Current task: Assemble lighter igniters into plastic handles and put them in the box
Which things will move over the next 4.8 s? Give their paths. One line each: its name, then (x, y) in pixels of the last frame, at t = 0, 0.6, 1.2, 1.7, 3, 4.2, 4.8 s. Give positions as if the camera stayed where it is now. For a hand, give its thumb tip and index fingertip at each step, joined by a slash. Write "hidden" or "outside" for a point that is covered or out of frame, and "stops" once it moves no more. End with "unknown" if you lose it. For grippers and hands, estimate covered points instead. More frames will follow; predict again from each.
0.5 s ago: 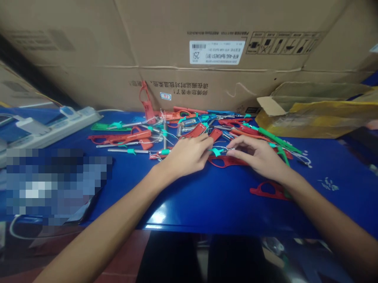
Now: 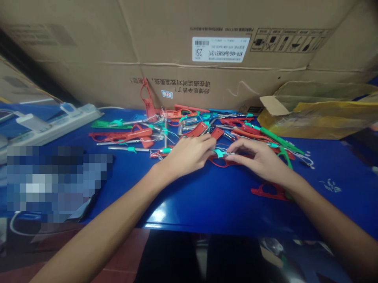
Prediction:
metal igniter rod with teal trigger: (210, 154) (212, 151) (213, 153) (212, 155) (215, 157) stops
left hand: (212, 151)/(210, 153) (217, 147)/(211, 148) (216, 150)/(211, 151) (217, 153)/(213, 154) (220, 158)/(217, 157) stops
right hand: (227, 158)/(228, 155) (231, 155)/(234, 152) (228, 158)/(229, 155) (231, 157)/(228, 158) (234, 159)/(233, 161) (234, 163)/(235, 165) (232, 162)/(233, 164)

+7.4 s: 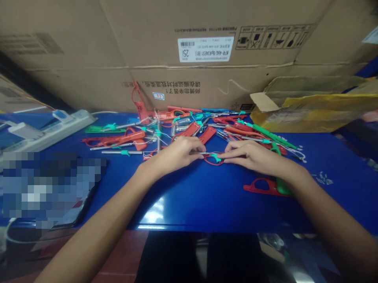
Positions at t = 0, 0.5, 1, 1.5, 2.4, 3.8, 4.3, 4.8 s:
right hand: (224, 162)/(216, 163) (224, 163)/(216, 163) (224, 162)/(217, 162) (220, 164)/(214, 158) (218, 163)/(213, 156) (218, 161)/(210, 155) (218, 162)/(215, 155) (219, 161)/(212, 158)

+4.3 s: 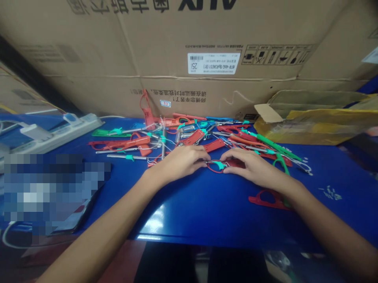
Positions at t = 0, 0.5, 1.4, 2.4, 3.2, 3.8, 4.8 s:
red plastic lighter handle shell: (227, 165) (228, 165) (223, 168) (226, 172) (224, 173) (224, 172) (228, 171)
left hand: (206, 164)/(209, 164) (205, 170)/(208, 166) (203, 162)/(209, 161) (210, 165)/(212, 164) (207, 168)/(210, 167) (209, 171)/(212, 172) (209, 168)/(211, 168)
right hand: (223, 171)/(220, 164) (224, 170)/(217, 166) (215, 175)/(204, 165) (215, 165)/(213, 169) (211, 183)/(206, 170) (212, 177)/(206, 168) (216, 172)/(213, 169)

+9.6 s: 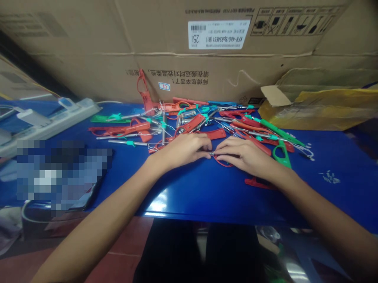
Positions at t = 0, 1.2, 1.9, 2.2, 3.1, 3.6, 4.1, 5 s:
red plastic lighter handle shell: (228, 160) (238, 160) (236, 161) (231, 158) stops
small clear lighter fuel cartridge: hidden hidden hidden hidden hidden hidden (178, 111) (199, 116)
left hand: (210, 155)/(209, 154) (216, 159)/(220, 153) (216, 161)/(213, 157) (211, 159)/(207, 156) (213, 157)/(215, 152) (183, 119)/(186, 115) (178, 116)/(181, 112) (200, 120)/(198, 119)
right hand: (218, 158)/(211, 159) (232, 150)/(230, 154) (232, 153)/(234, 156) (230, 152)/(226, 155) (231, 154)/(223, 158) (298, 106)/(302, 94) unknown

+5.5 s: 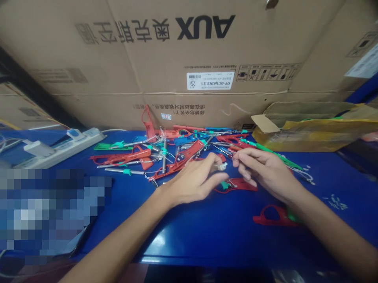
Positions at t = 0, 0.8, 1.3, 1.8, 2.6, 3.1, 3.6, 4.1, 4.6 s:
small clear lighter fuel cartridge: (219, 166) (223, 161) (224, 161) (224, 164) (222, 167) (222, 164) (232, 166) (233, 163) (229, 160)
left hand: (224, 173)/(222, 169) (223, 165)/(228, 159) (221, 165)/(225, 161) (218, 167)/(226, 163) (210, 167)/(224, 163) (215, 166)/(224, 162) (229, 173)/(231, 167) (231, 171)/(230, 168) (230, 168)/(228, 164)
right hand: (238, 155)/(234, 162) (236, 162)/(234, 162) (234, 162)/(234, 163) (233, 167)/(238, 163) (229, 170)/(240, 173) (228, 167)/(233, 165) (234, 170)/(227, 156) (234, 170)/(222, 154) (235, 165)/(223, 152)

